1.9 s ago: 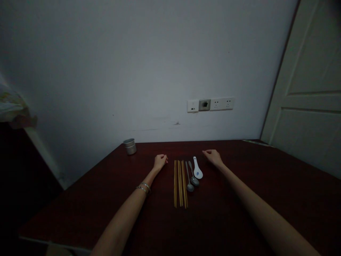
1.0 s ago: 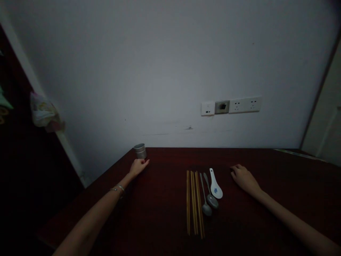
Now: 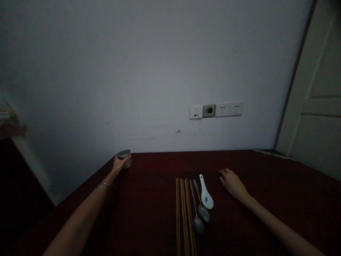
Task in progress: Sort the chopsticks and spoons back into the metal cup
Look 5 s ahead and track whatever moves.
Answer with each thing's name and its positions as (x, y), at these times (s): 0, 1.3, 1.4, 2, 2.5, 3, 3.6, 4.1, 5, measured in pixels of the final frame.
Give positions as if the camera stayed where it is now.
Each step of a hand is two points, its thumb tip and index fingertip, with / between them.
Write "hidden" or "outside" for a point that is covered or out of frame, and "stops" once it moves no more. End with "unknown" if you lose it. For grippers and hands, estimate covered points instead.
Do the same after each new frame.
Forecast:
metal cup: (126, 159) (190, 162) (190, 162) (189, 163) stops
left hand: (130, 157)/(122, 155) (191, 162)/(187, 154) (191, 163)/(187, 154) (191, 164)/(186, 155) (177, 160)/(174, 156) (165, 163)/(168, 169) (177, 183)/(173, 188) (178, 186)/(173, 190) (180, 178)/(175, 183)

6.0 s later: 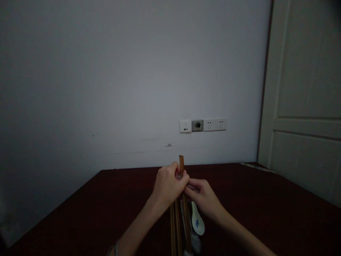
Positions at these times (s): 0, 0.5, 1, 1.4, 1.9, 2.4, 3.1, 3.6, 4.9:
pair of wooden chopsticks: (185, 202) (186, 198) (186, 198) (185, 197) (184, 194) (184, 196) (182, 197) (181, 200) (184, 204)
left hand: (184, 173)/(180, 177) (184, 167)/(186, 170) (186, 169)/(184, 169) (187, 169)/(183, 168) (188, 169)/(185, 168) (190, 170)/(189, 168) (186, 166)/(186, 168) (186, 169)/(188, 169) (190, 175)/(193, 172)
right hand: (180, 186)/(175, 187) (183, 184)/(176, 186) (180, 186)/(177, 188) (180, 187)/(177, 187) (181, 186)/(177, 189) (180, 189)/(179, 196) (186, 194)/(179, 192) (186, 161)/(182, 158) (185, 168)/(183, 169)

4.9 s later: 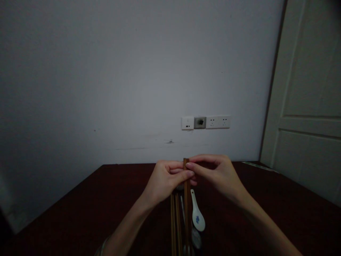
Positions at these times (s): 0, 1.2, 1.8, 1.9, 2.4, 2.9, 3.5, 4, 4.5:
pair of wooden chopsticks: (188, 202) (186, 200) (184, 200) (184, 201) (179, 194) (175, 191) (176, 176) (175, 146) (173, 157)
left hand: (194, 172)/(197, 169) (191, 169)/(193, 167) (190, 170)/(193, 169) (190, 171)/(193, 170) (184, 164)/(185, 163) (179, 160)/(178, 160) (170, 153)/(169, 147) (162, 154)/(164, 152) (166, 158)/(168, 156)
right hand: (188, 165)/(186, 166) (187, 163)/(184, 163) (186, 164)/(183, 160) (186, 165)/(183, 160) (187, 167)/(180, 163) (174, 178)/(171, 177) (175, 163)/(174, 163) (175, 139)/(175, 139) (172, 153)/(173, 153)

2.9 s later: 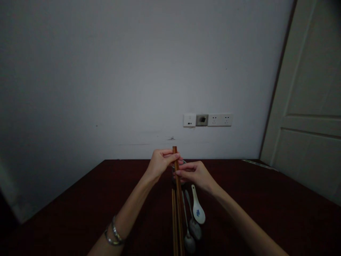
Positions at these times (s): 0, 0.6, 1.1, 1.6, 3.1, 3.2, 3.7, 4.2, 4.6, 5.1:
pair of wooden chopsticks: (178, 185) (179, 170) (177, 142) (175, 153) (176, 155) stops
left hand: (182, 155)/(181, 156) (174, 149)/(171, 143) (164, 150)/(166, 148) (168, 154)/(170, 152) (169, 156)/(173, 155) (169, 156)/(173, 155) (175, 161)/(175, 164) (175, 192)/(170, 193) (174, 199)/(170, 203) (178, 199)/(173, 197)
right hand: (177, 172)/(174, 172) (178, 158)/(176, 159) (177, 135)/(177, 135) (174, 149)/(174, 149) (176, 154)/(176, 152) (176, 154)/(176, 152) (202, 169)/(200, 169) (211, 185)/(207, 180) stops

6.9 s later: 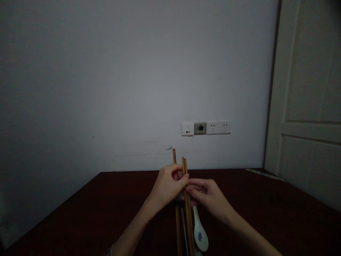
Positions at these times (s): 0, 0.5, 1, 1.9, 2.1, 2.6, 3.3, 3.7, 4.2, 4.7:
pair of wooden chopsticks: (188, 209) (189, 209) (189, 209) (188, 208) (188, 209) (187, 209) (181, 211) (179, 210) (181, 153) (179, 163)
left hand: (187, 176)/(186, 178) (188, 171)/(187, 179) (189, 173)/(187, 179) (189, 173)/(188, 180) (189, 174)/(188, 180) (189, 175)/(188, 181) (187, 175)/(185, 183) (186, 176)/(184, 184) (157, 169)/(159, 171) (156, 176)/(157, 177)
right hand: (186, 188)/(178, 184) (186, 189)/(179, 186) (185, 191)/(181, 188) (185, 191)/(182, 187) (185, 192)/(182, 189) (185, 192)/(182, 191) (182, 193)/(177, 191) (179, 191)/(176, 192) (180, 143)/(181, 144) (176, 157)/(178, 158)

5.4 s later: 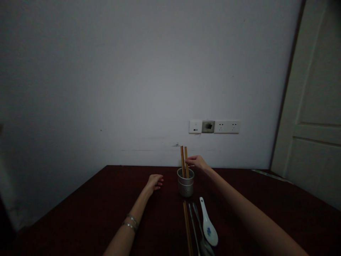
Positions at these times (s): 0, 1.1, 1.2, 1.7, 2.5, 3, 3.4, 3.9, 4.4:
pair of wooden chopsticks: (186, 164) (186, 164) (186, 164) (197, 166) stops
pair of wooden chopsticks: (188, 229) (188, 229) (188, 229) (188, 229) (188, 229) (191, 246) (190, 246) (187, 240) (200, 210)
left hand: (163, 176)/(163, 177) (162, 177)/(163, 177) (162, 177)/(163, 177) (162, 178)/(164, 179) (173, 202)/(166, 206) (190, 214)/(183, 215) (189, 213)/(186, 213) (189, 207)/(186, 209) (195, 170)/(191, 177)
right hand: (185, 161)/(185, 162) (185, 164)/(185, 163) (185, 164)/(185, 163) (216, 186)/(214, 182) (218, 189)/(215, 185) (219, 190)/(215, 185) (219, 190)/(215, 185) (219, 190)/(215, 186) (211, 171)/(206, 169)

